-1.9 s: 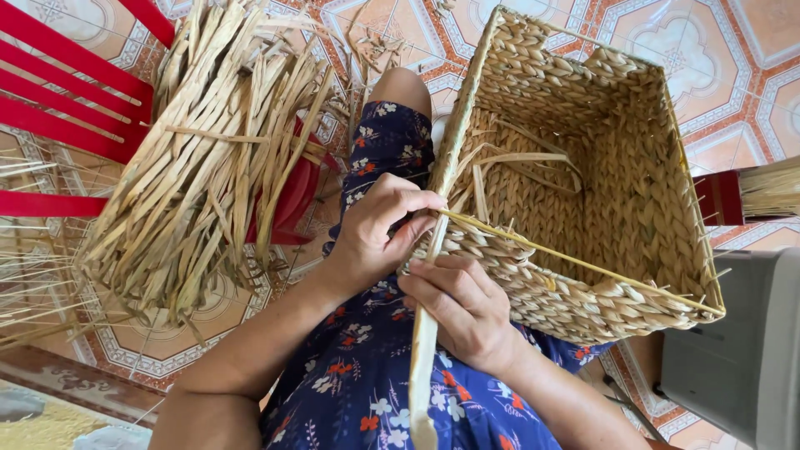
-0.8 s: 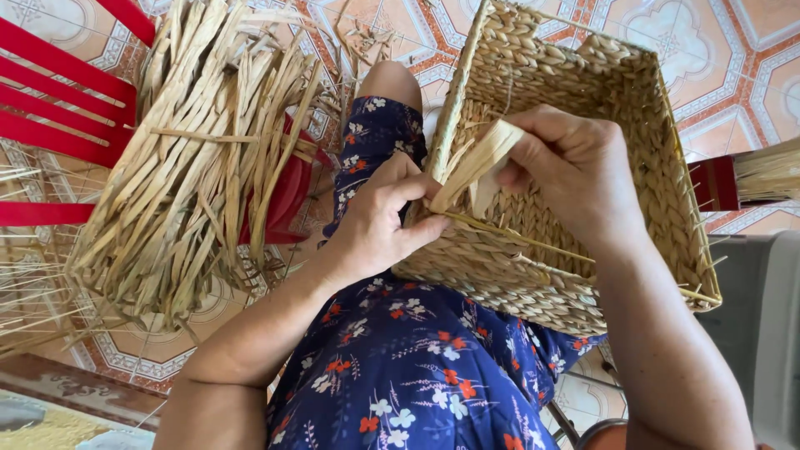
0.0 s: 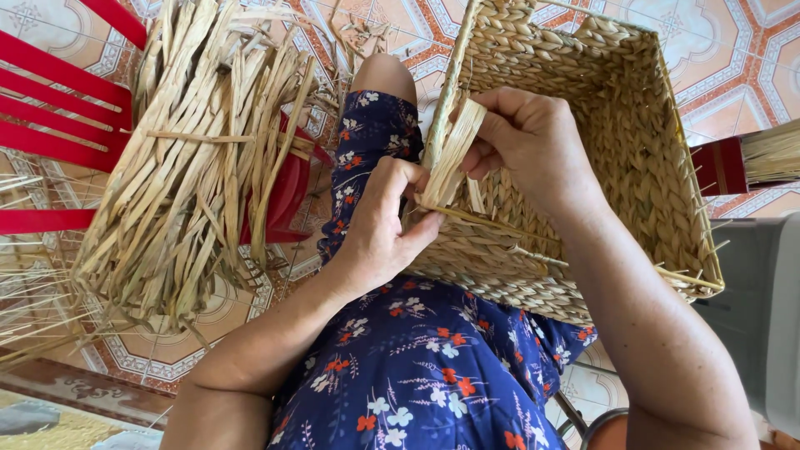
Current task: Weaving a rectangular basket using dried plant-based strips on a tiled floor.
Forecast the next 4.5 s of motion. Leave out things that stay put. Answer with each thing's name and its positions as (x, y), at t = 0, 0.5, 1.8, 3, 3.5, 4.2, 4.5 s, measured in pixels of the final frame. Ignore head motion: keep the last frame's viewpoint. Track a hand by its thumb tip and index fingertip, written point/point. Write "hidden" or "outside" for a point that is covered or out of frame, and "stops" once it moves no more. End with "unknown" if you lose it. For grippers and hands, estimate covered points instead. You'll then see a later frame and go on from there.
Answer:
wide dried plant strip: (460, 135) (447, 167) (480, 317) (484, 151) (474, 156) (471, 171) (469, 178)
left hand: (437, 216)/(425, 187) (428, 210)/(428, 191) (433, 212)/(435, 196) (450, 222)/(447, 203) (453, 226)/(445, 195) (453, 218)/(449, 198) (449, 201)/(440, 196)
right hand: (472, 110)/(458, 117) (451, 147)/(441, 156) (453, 309)/(451, 288) (512, 137)/(496, 125) (494, 139)/(478, 131) (496, 187)/(495, 172) (478, 226)/(484, 212)

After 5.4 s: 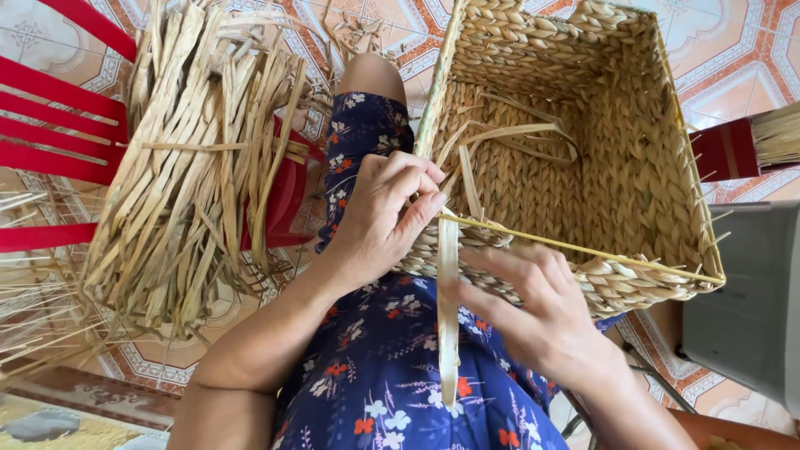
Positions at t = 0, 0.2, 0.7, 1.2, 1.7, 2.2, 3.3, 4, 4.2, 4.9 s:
rectangular woven basket: (560, 153) (560, 153) (562, 153) (567, 149) (571, 143) (576, 138) (566, 149) stops
wide dried plant strip: (448, 306) (477, 285) (442, 305) (456, 148) (456, 169) (456, 163) (463, 189) (451, 233) (472, 267) (448, 269)
left hand: (440, 200)/(430, 200) (429, 206)/(424, 195) (444, 213)/(436, 210) (443, 216)/(429, 207) (444, 225)/(436, 197) (446, 223)/(431, 195) (452, 209)/(437, 204) (448, 206)/(435, 191) (447, 215)/(442, 200) (444, 225)/(449, 214)
right hand: (462, 318)/(442, 300) (479, 285)/(467, 268) (443, 281)/(431, 273) (479, 120)/(452, 103) (468, 146)/(453, 137) (468, 138)/(456, 136) (450, 252)/(453, 222) (458, 276)/(464, 280) (485, 329)/(504, 331) (470, 379)/(465, 358)

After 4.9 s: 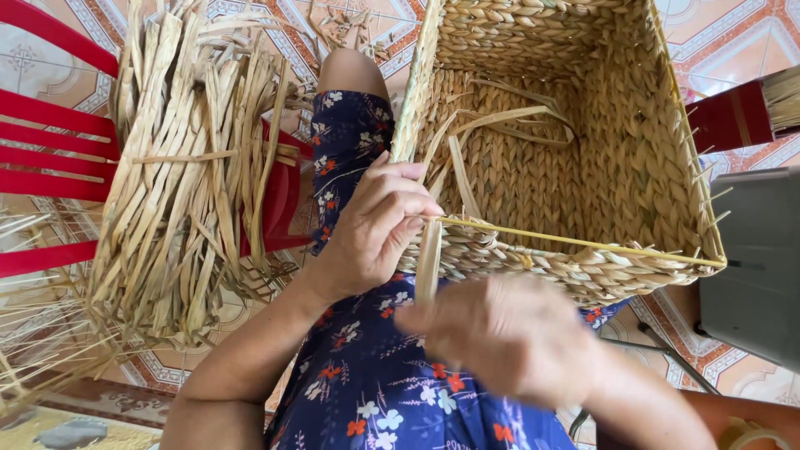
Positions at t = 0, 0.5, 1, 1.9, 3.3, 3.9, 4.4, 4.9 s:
wide dried plant strip: (429, 265) (434, 167) (447, 178) (446, 193) (466, 264) (461, 251) (455, 170) (466, 196)
left hand: (428, 220)/(431, 208) (431, 209)/(426, 210) (443, 232)/(430, 211) (438, 231)/(426, 197) (447, 227)/(448, 214) (447, 226)/(456, 215) (455, 208)/(439, 211) (462, 236)/(439, 213)
right hand: (448, 379)/(443, 357) (463, 139)/(419, 117) (467, 159)/(453, 148) (460, 181)/(450, 171) (490, 336)/(499, 339) (473, 296)/(490, 298) (479, 189)/(438, 152) (485, 186)/(471, 167)

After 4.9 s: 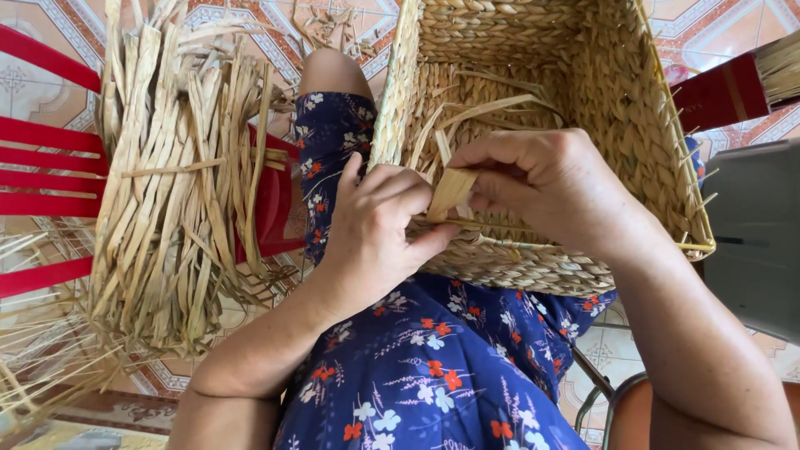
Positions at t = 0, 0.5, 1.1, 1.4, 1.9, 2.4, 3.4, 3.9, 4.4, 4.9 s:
wide dried plant strip: (451, 191) (446, 192) (447, 198) (446, 199) (448, 204) (461, 221) (463, 184) (457, 205) (448, 205) (444, 204)
left hand: (450, 232)/(426, 210) (449, 233)/(424, 200) (431, 211)/(418, 201) (426, 203)/(424, 197) (427, 202)/(419, 199) (443, 199)/(431, 204) (457, 227)/(444, 213) (452, 226)/(444, 205) (449, 219)/(437, 184) (451, 224)/(432, 191)
right hand: (469, 180)/(453, 162) (470, 184)/(456, 168) (472, 219)/(466, 193) (466, 248)/(459, 226) (467, 246)/(460, 231) (479, 268)/(448, 245) (467, 157)/(468, 148) (485, 207)/(455, 181) (461, 201)/(454, 187) (451, 189)/(449, 180)

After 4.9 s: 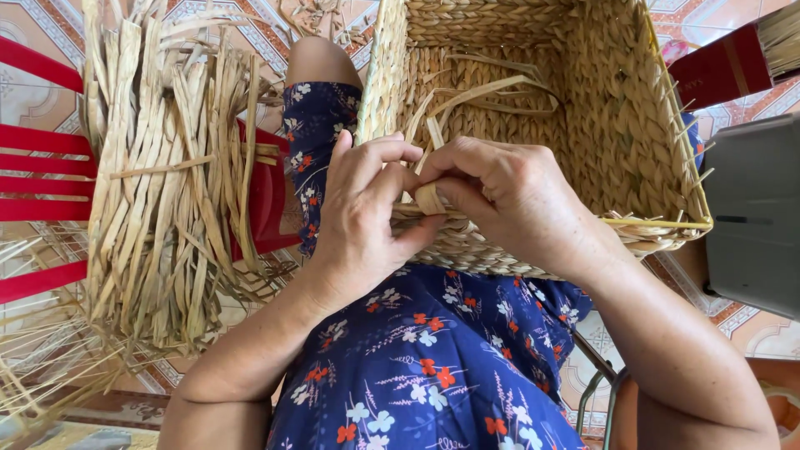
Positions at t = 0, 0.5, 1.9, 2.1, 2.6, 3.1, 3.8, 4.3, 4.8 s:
wide dried plant strip: (429, 199) (439, 195) (467, 233) (476, 235) (484, 196) (487, 215) (479, 227) (503, 238) (487, 223)
left hand: (438, 219)/(416, 186) (440, 223)/(419, 192) (448, 229)/(450, 212) (449, 225)/(461, 216) (473, 211)/(447, 210) (477, 206)/(456, 202) (441, 224)/(456, 203) (487, 222)/(478, 218) (480, 200)/(484, 191)
right hand: (434, 184)/(431, 174) (459, 181)/(450, 167) (482, 257)/(498, 263) (500, 256)/(513, 267) (537, 205)/(542, 202) (489, 241)/(496, 217) (493, 238)/(484, 246) (542, 247)/(522, 243) (557, 260)/(553, 251)

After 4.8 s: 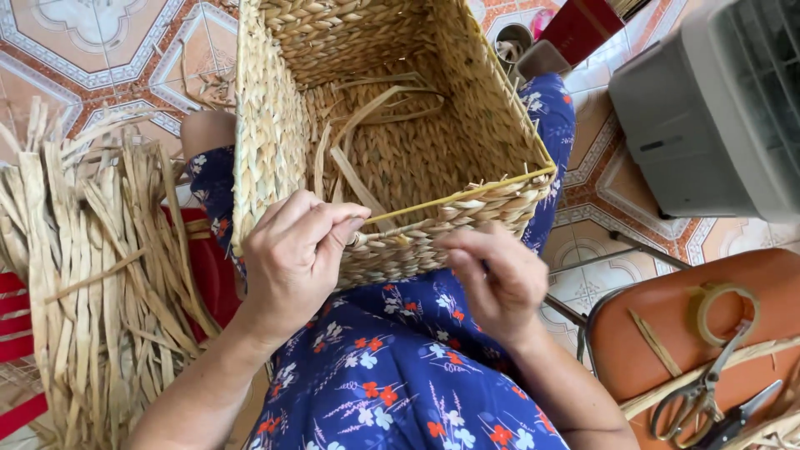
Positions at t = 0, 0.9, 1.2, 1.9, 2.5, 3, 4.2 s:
rectangular woven basket: (381, 127) (336, 96) (337, 106) (339, 141) (345, 150) (340, 141) (341, 139)
long narrow dried plant strip: (365, 109) (366, 117) (360, 106) (751, 105) (546, 227) (542, 213) (500, 275)
left hand: (359, 216)/(359, 207) (362, 227)/(361, 207) (365, 230)/(364, 213) (359, 237)/(349, 232) (326, 245)/(331, 171) (349, 232)/(346, 216) (328, 231)/(339, 193)
right hand: (450, 248)/(445, 240) (408, 117)/(395, 103) (387, 105)/(397, 102) outside/(780, 114) (622, 216)/(601, 208) (623, 199)/(602, 193) (409, 224)/(404, 223)

